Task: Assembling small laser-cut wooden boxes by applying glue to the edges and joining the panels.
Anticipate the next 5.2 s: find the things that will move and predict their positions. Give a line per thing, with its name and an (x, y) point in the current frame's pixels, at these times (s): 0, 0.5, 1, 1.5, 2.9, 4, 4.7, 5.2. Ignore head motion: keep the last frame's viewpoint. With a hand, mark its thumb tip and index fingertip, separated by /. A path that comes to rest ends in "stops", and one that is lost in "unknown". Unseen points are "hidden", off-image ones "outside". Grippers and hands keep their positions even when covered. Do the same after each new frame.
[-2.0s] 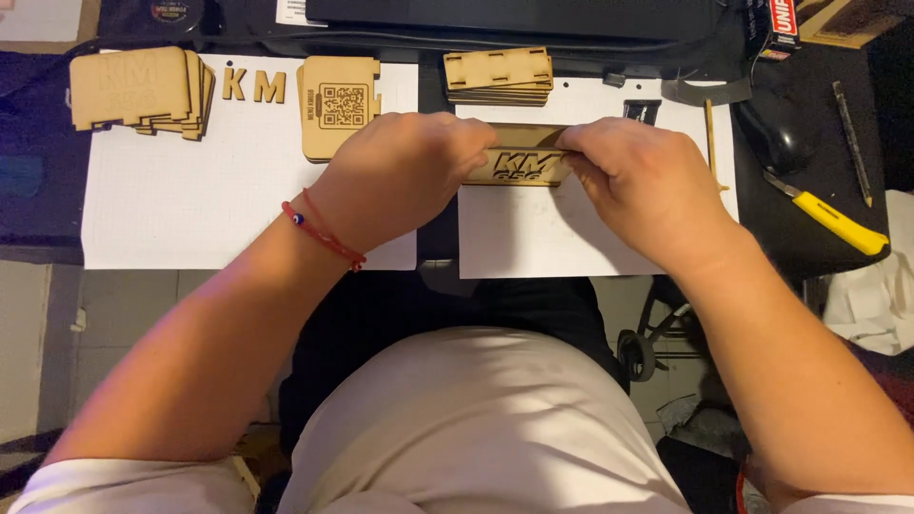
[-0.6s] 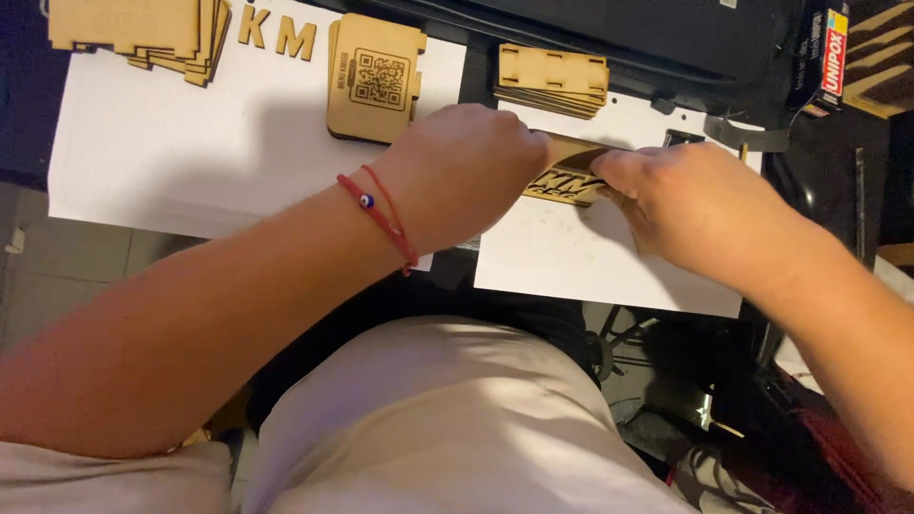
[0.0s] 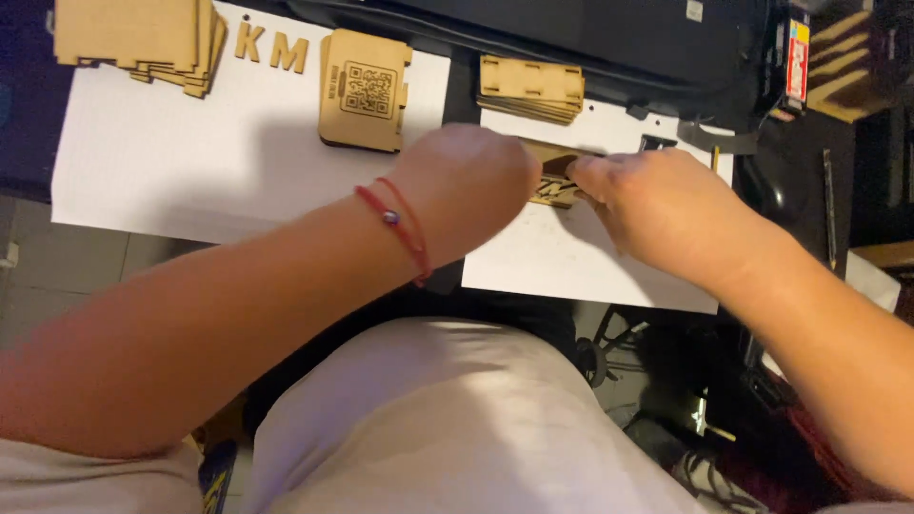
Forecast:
wooden KM 656 holder box: (554, 174) (543, 170) (566, 147) (557, 158) hidden outside outside outside
left hand: (485, 167)/(494, 175) (482, 175)/(496, 175) (527, 139)/(509, 143) (515, 149)/(494, 159) (837, 338)/(787, 320) unknown
right hand: (594, 196)/(585, 185) (595, 194)/(584, 188) (630, 210)/(677, 126) (487, 298)/(505, 232) unknown

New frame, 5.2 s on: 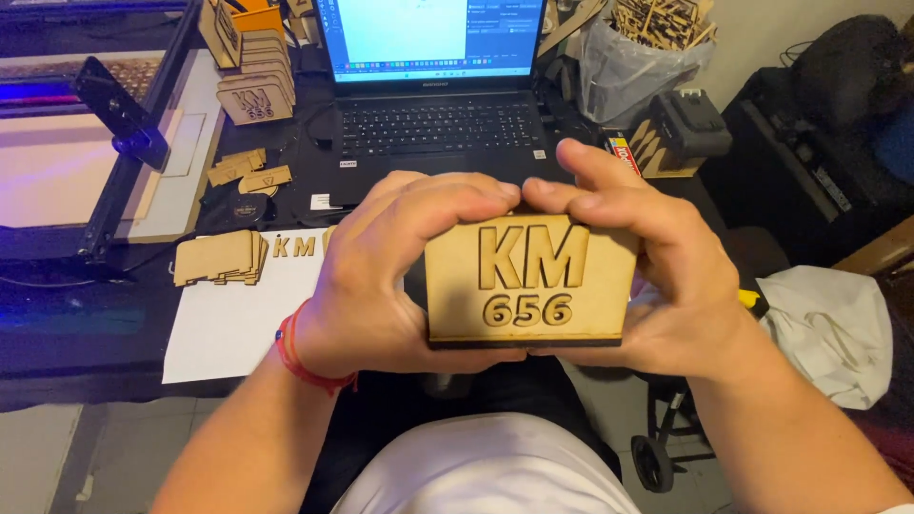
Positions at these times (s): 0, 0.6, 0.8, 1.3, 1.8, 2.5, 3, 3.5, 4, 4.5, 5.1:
wooden KM 656 holder box: (530, 278) (535, 279) (536, 279) (533, 277) (531, 278) (510, 239) (514, 219) (514, 233) (491, 338) (472, 357) (427, 294)
left hand: (530, 352)/(499, 204) (534, 346)/(501, 207) (536, 343)/(503, 206) (536, 341)/(502, 206) (532, 345)/(497, 212) (494, 370)/(480, 194) (343, 253)/(356, 261) (419, 327)/(411, 319) (436, 438)/(490, 315) (446, 444)/(489, 306) (462, 386)/(472, 272)
right hand: (540, 351)/(584, 213) (540, 352)/(602, 222) (538, 350)/(602, 221) (538, 349)/(601, 221) (546, 361)/(592, 217) (531, 269)/(574, 189) (543, 271)/(561, 167) (543, 291)/(560, 181) (530, 339)/(539, 261) (515, 358)/(507, 287) (609, 270)/(619, 270)

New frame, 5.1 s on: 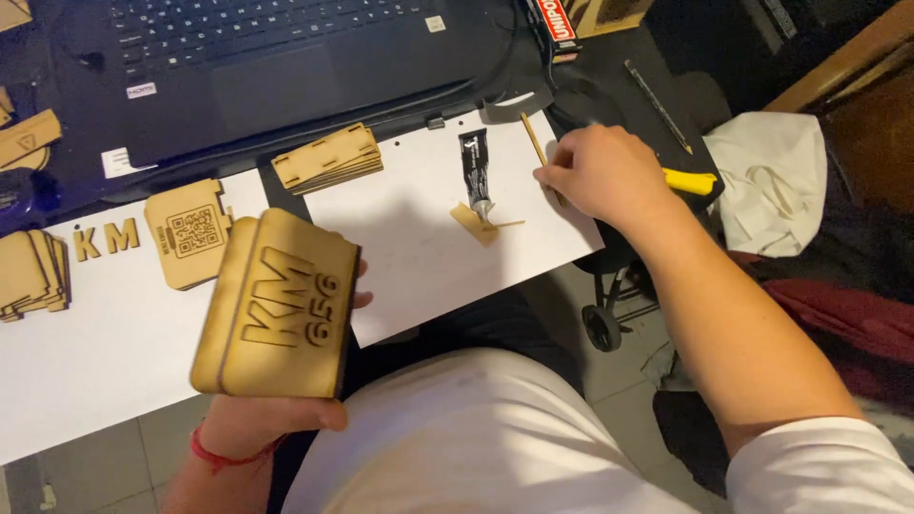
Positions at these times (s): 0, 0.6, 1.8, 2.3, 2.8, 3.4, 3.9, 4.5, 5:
wooden KM 656 holder box: (280, 307) (262, 316) (373, 353) (372, 340) (351, 291) (348, 272) (360, 276) (355, 266) (352, 255)
cross-shaped wooden stick: (541, 157) (594, 149) (501, 186) (453, 172) (440, 183) (436, 191) (442, 209) (432, 249) (441, 267)
left hand: (358, 440)/(354, 242) (325, 425)/(284, 247) (422, 482)/(335, 234) (424, 475)/(334, 227) (423, 426)/(313, 190) (425, 406)/(314, 169) (427, 412)/(325, 173) (424, 406)/(314, 158) (429, 388)/(300, 159)
right hand: (546, 175)/(558, 171) (607, 157)/(619, 175) (488, 240)/(495, 215) (451, 228)/(450, 195) (441, 236)/(426, 158) (443, 247)/(411, 162) (456, 264)/(416, 183) (452, 301)/(405, 225) (466, 321)/(415, 241)

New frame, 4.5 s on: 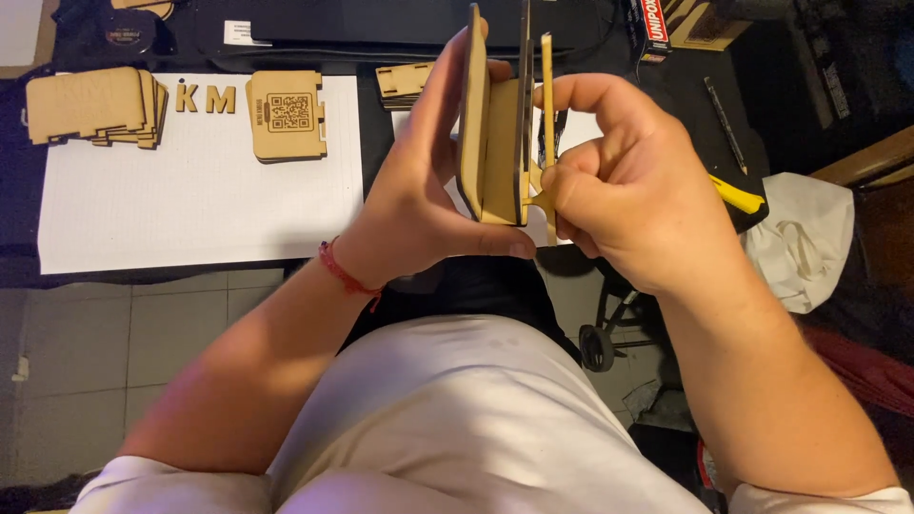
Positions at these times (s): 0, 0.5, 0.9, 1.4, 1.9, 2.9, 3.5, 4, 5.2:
wooden KM 656 holder box: (496, 121) (490, 116) (479, 110) (235, 43) (234, 123) (471, 92) outside (569, 8) (464, 137)
cross-shaped wooden stick: (548, 140) (549, 162) (621, 139) (745, 68) (621, 144) (604, 149) stops
left hand: (527, 253)/(478, 27) (526, 249)/(464, 26) (508, 259)/(449, 29) (322, 195)/(328, 117) (308, 254)/(299, 161) (425, 261)/(505, 91) (432, 137)/outside (451, 127)/(457, 39) (416, 223)/(380, 71)
right hand: (559, 184)/(532, 112) (562, 210)/(535, 130) (629, 151)/(597, 111) (731, 89)/(754, 49) (630, 167)/(634, 181) (533, 192)/(497, 159) (618, 116)/(545, 57) (669, 103)/(563, 48) (488, 210)/(523, 139)

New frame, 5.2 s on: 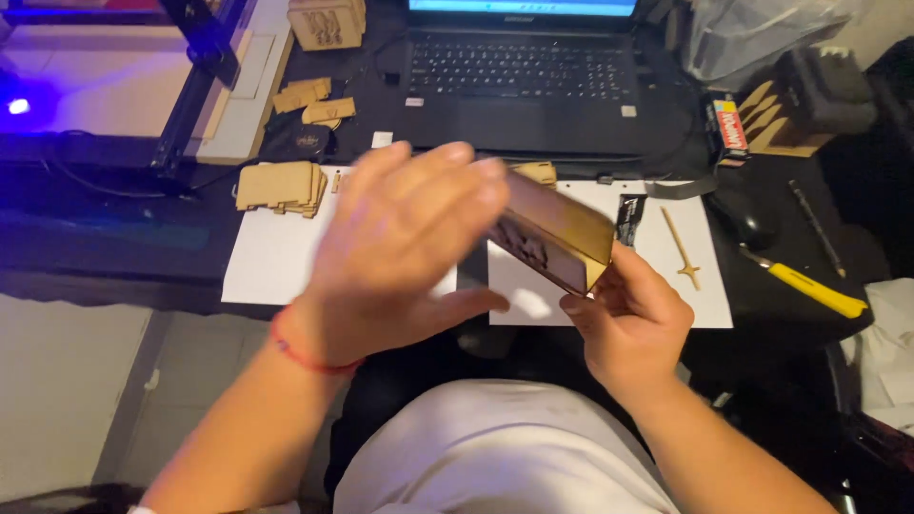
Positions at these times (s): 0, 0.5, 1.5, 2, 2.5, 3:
wooden KM 656 holder box: (550, 233) (538, 228) (909, 221) (860, 196) (850, 215) (849, 215)
left hand: (511, 296)/(501, 195) (529, 243)/(538, 181) (851, 310)/(845, 250) (868, 188)/(836, 179) (837, 148)/(885, 35) (851, 135)/outside
right hand: (566, 292)/(600, 236) (526, 272)/(566, 228) outside (858, 238)/(878, 224) (824, 258)/(860, 234) (868, 269)/(897, 253)

